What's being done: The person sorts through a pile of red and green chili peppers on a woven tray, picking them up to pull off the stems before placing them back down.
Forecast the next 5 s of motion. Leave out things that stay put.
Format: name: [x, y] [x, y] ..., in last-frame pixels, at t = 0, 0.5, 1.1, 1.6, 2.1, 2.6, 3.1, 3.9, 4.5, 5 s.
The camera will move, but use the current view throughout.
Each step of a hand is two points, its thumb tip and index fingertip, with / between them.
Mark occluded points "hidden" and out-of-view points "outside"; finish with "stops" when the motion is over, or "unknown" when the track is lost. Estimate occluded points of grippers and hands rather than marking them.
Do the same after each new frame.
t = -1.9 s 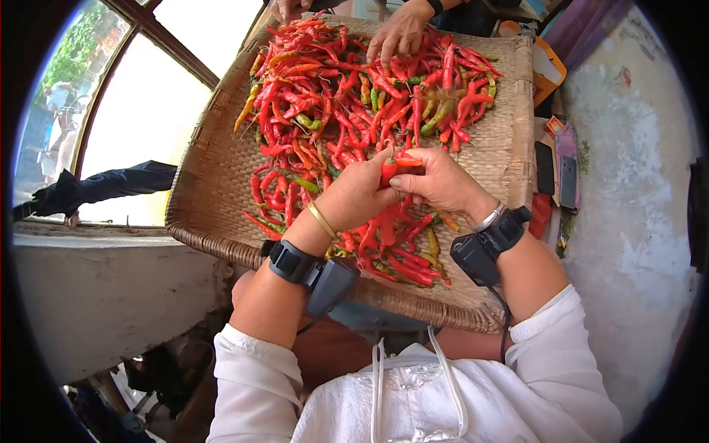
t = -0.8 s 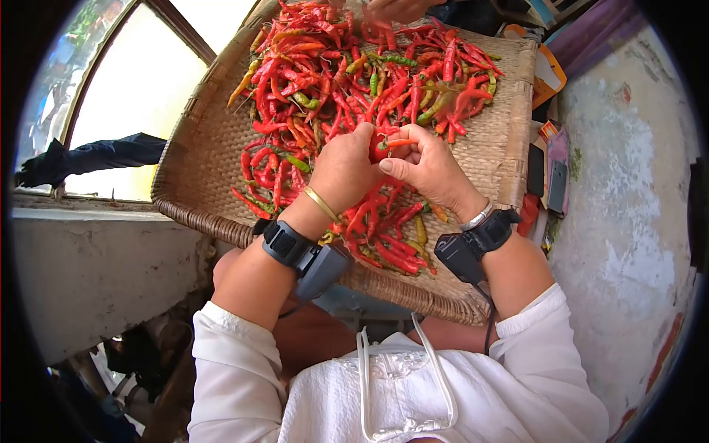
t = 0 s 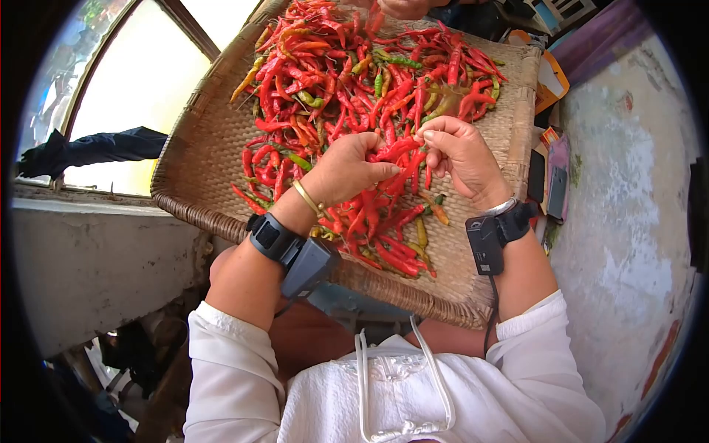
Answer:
red chili pepper: [397, 150] [374, 152] [364, 127] [390, 166] hidden hidden hidden hidden hidden hidden
red chili pepper: hidden hidden hidden hidden hidden hidden hidden [389, 167] [441, 163] hidden
left hand: [394, 169]/[391, 161] [372, 166]/[365, 162] [377, 137]/[377, 151] [403, 179]/[393, 187] [345, 186]/[326, 182] [383, 145]/[374, 157] [381, 177]/[369, 176] [380, 145]/[373, 119] [364, 144]/[367, 124] [386, 154]/[398, 135]
right hand: [426, 135]/[419, 131] [492, 89]/[476, 86] [428, 169]/[432, 180] [397, 165]/[387, 162] [456, 102]/[455, 91] [394, 190]/[391, 187] [401, 159]/[396, 151] [392, 203]/[396, 192] [447, 152]/[443, 153] [398, 171]/[389, 151]

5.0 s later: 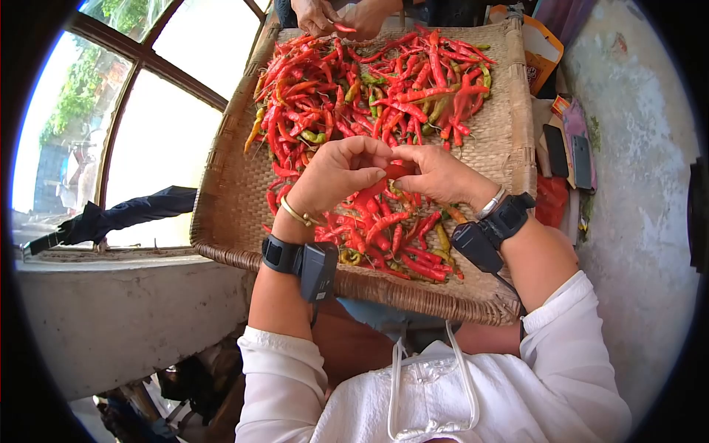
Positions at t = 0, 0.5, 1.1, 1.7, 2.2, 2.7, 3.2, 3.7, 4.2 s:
long curved red chili: [397, 171] [393, 167] [382, 142] [348, 90] stops
dark green chili: hidden hidden [405, 224] [405, 224] [396, 171] [378, 100] stops
left hand: [380, 174]/[387, 155] [354, 198]/[361, 193] [403, 198]/[405, 201] [403, 202]/[400, 206] [378, 152]/[381, 161] [375, 193]/[358, 181] [373, 173]/[357, 168] [384, 159]/[373, 155] [367, 168]/[360, 163]
right hand: [397, 187]/[387, 169] [409, 163]/[403, 160] [412, 136]/[396, 142] [433, 101]/[436, 83] [393, 191]/[401, 191] [421, 127]/[419, 115] [402, 181]/[402, 171] [394, 177]/[393, 158] [431, 99]/[421, 95]

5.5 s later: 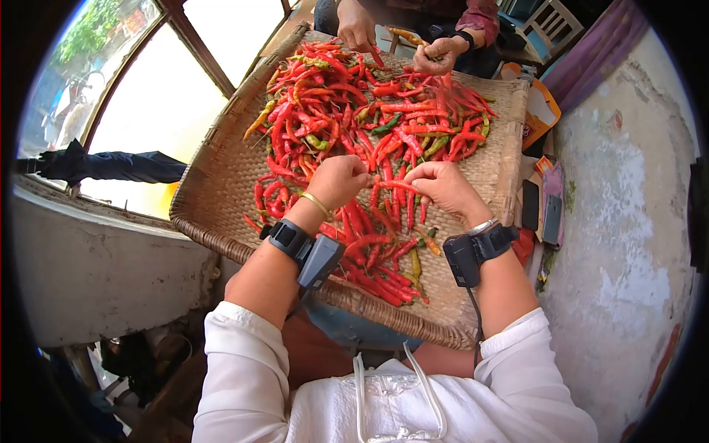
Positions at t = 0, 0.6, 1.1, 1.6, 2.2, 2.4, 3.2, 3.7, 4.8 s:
long red chili: hidden hidden hidden hidden [392, 196] [393, 193] [409, 186] hidden hidden
left hand: [364, 182]/[360, 174] [384, 202]/[385, 197] [386, 174]/[385, 176] [382, 199]/[381, 189] [386, 207]/[387, 200] [385, 202]/[389, 200] [373, 197]/[367, 198] [382, 198]/[381, 181] [361, 144]/[355, 142]
right hand: [410, 183]/[405, 178] [398, 189]/[394, 182] [400, 195]/[394, 195] [407, 182]/[406, 177] [395, 204]/[396, 197] [388, 205]/[387, 198] [411, 170]/[402, 168] [387, 195]/[395, 181] [404, 213]/[409, 212]

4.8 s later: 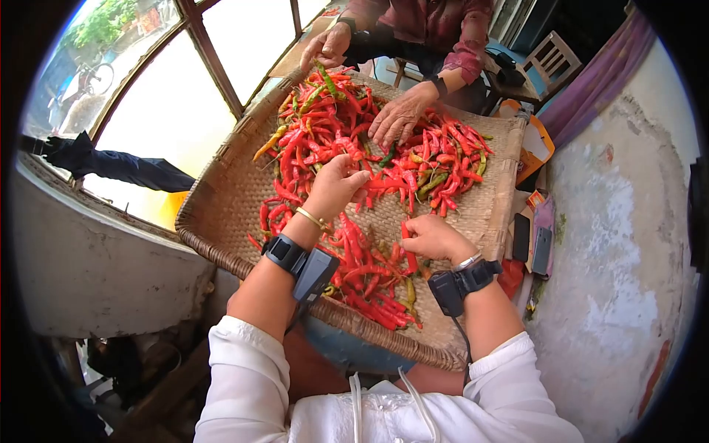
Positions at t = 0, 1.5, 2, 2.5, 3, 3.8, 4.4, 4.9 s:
long red chili: [409, 247] [404, 228] hidden hidden hidden hidden hidden hidden
left hand: [368, 176]/[363, 174] [382, 191]/[380, 167] [344, 242]/[338, 234] [343, 252]/[339, 234] [372, 239]/[363, 231] [376, 230]/[369, 234] [350, 248]/[363, 234] [345, 240]/[347, 234]
right hand: [404, 243]/[409, 242] [400, 239]/[406, 242] [429, 184]/[427, 176] [388, 237]/[387, 229] [374, 256]/[370, 237] [379, 232]/[378, 234] [395, 219]/[390, 216] [385, 251]/[379, 236]

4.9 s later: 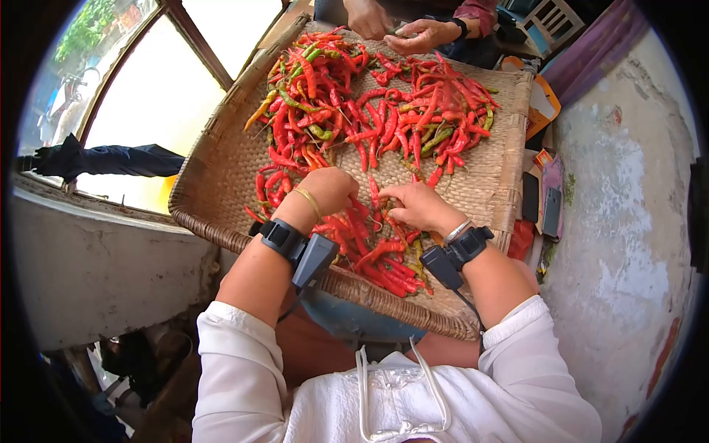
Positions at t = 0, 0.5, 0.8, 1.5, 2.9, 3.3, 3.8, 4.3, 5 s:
thin red chili: hidden hidden hidden hidden hidden hidden [382, 196] [410, 176] hidden
left hand: [346, 203]/[349, 197] [367, 146]/[365, 127] [367, 181]/[363, 180] [333, 176]/[327, 174] [347, 211]/[350, 204] [353, 201]/[359, 193] [362, 198]/[363, 193] [362, 184]/[359, 174] [371, 190]/[379, 180]
right hand: [390, 212]/[383, 197] [400, 221]/[400, 212] [415, 150]/[410, 146] [394, 238]/[392, 228] [394, 223]/[390, 214] [392, 227]/[383, 208] [391, 217]/[387, 197] [426, 182]/[416, 177] [413, 170]/[406, 162]

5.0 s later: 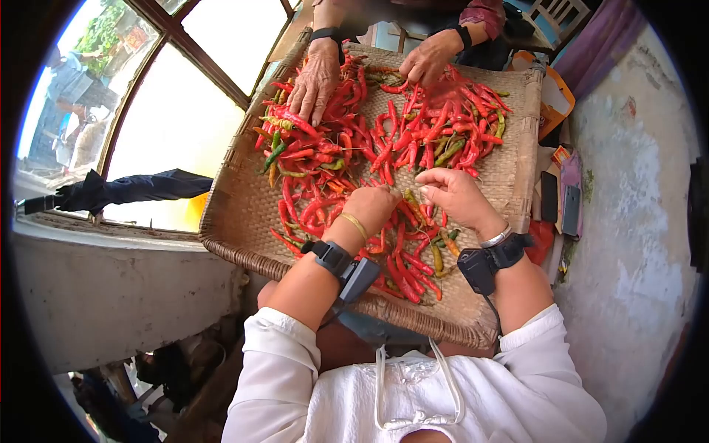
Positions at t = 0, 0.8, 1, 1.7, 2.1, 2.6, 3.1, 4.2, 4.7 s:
yellow-green chili: hidden hidden hidden hidden hidden [411, 199] [400, 218] [398, 122] [409, 125]
handful of red chilies: hidden [302, 152] [305, 129] [316, 134] [314, 156] [312, 166] [312, 166] hidden hidden
left hand: [387, 208]/[394, 198] [378, 161]/[368, 144] [319, 127]/[287, 100] [319, 129]/[304, 109] [309, 147]/[305, 141] [393, 182]/[400, 171] [398, 214]/[402, 199] [389, 130]/[387, 120] [335, 160]/[331, 149]
right hand: [425, 191]/[418, 182] [418, 209]/[416, 197] [416, 218]/[414, 204] [412, 231]/[416, 218] [412, 230]/[418, 219] [413, 205]/[416, 186] [402, 231]/[407, 224] [423, 180]/[420, 169] [412, 193]/[410, 191]

